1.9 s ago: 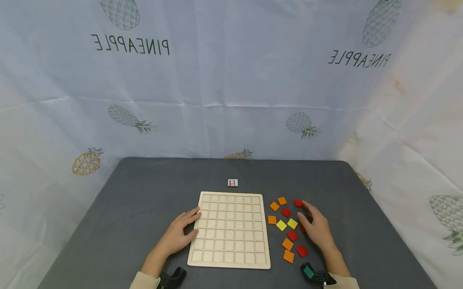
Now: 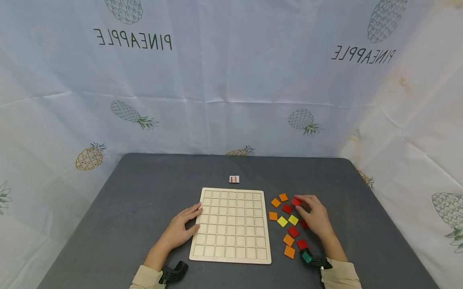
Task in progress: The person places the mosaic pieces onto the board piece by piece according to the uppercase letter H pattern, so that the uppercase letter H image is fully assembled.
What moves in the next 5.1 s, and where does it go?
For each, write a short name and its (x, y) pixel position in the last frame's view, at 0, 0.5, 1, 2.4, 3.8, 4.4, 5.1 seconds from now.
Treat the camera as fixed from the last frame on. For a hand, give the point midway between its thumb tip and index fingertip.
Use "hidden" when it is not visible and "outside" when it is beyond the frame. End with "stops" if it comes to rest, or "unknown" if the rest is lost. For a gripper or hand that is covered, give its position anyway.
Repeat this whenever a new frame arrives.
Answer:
red square mosaic tile: (297, 201) (275, 203) (251, 202) (216, 202) stops
right hand: (298, 204) (275, 205) (250, 204) (214, 202) (266, 203) (289, 206) (288, 211)

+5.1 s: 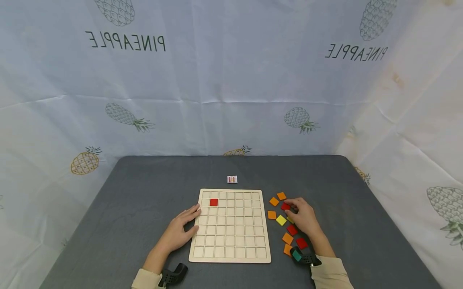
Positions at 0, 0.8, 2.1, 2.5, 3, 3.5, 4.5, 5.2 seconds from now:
red square mosaic tile: (286, 206) (275, 206) (223, 208) (214, 211) stops
right hand: (286, 209) (275, 209) (220, 210) (212, 213) (210, 212) (216, 210) (278, 214) (302, 222)

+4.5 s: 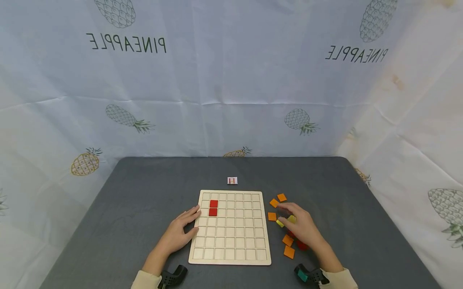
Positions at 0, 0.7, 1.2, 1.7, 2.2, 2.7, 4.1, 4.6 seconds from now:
red square mosaic tile: (305, 223) (305, 223) (305, 223) (304, 223) (297, 223) (277, 226) (213, 220) (212, 221)
right hand: (279, 215) (302, 223) (305, 226) (304, 226) (297, 226) (276, 229) (209, 222) (209, 223)

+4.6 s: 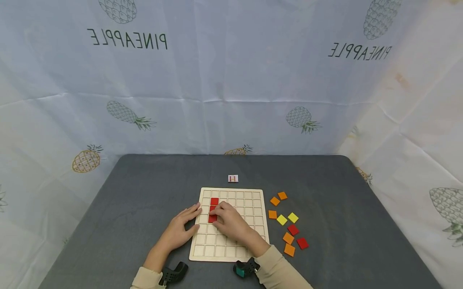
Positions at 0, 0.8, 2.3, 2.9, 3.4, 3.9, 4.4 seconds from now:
red square mosaic tile: (293, 230) (293, 230) (293, 230) (292, 228) (291, 229) (270, 229) (242, 228)
right hand: (209, 221) (228, 216) (294, 231) (293, 231) (290, 232) (269, 232) (240, 232)

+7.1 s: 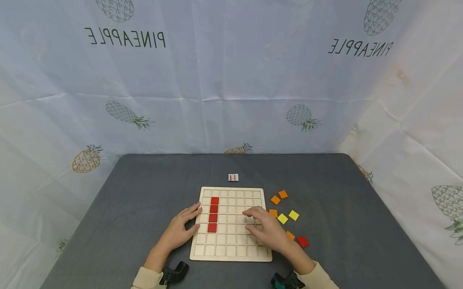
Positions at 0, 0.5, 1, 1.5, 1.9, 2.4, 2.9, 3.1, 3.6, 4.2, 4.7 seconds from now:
red square mosaic tile: (303, 241) (303, 241) (303, 241) (304, 242) (302, 237) (278, 231) (240, 228) (227, 232) (212, 238) stops
right hand: (244, 223) (284, 231) (297, 243) (303, 245) (300, 242) (277, 236) (238, 232) (225, 235) (209, 240) (208, 242) (213, 236)

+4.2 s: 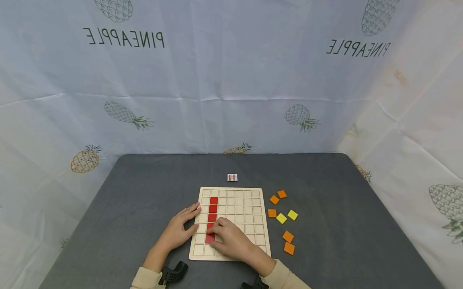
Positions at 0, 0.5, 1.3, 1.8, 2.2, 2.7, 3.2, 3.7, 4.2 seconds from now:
yellow square mosaic tile: (292, 215) (292, 215) (292, 215) (292, 215) (292, 215) (292, 215) (286, 213) (261, 212) (235, 214)
right hand: (207, 242) (212, 235) (272, 221) (291, 217) (293, 217) (294, 219) (287, 217) (261, 216) (234, 217)

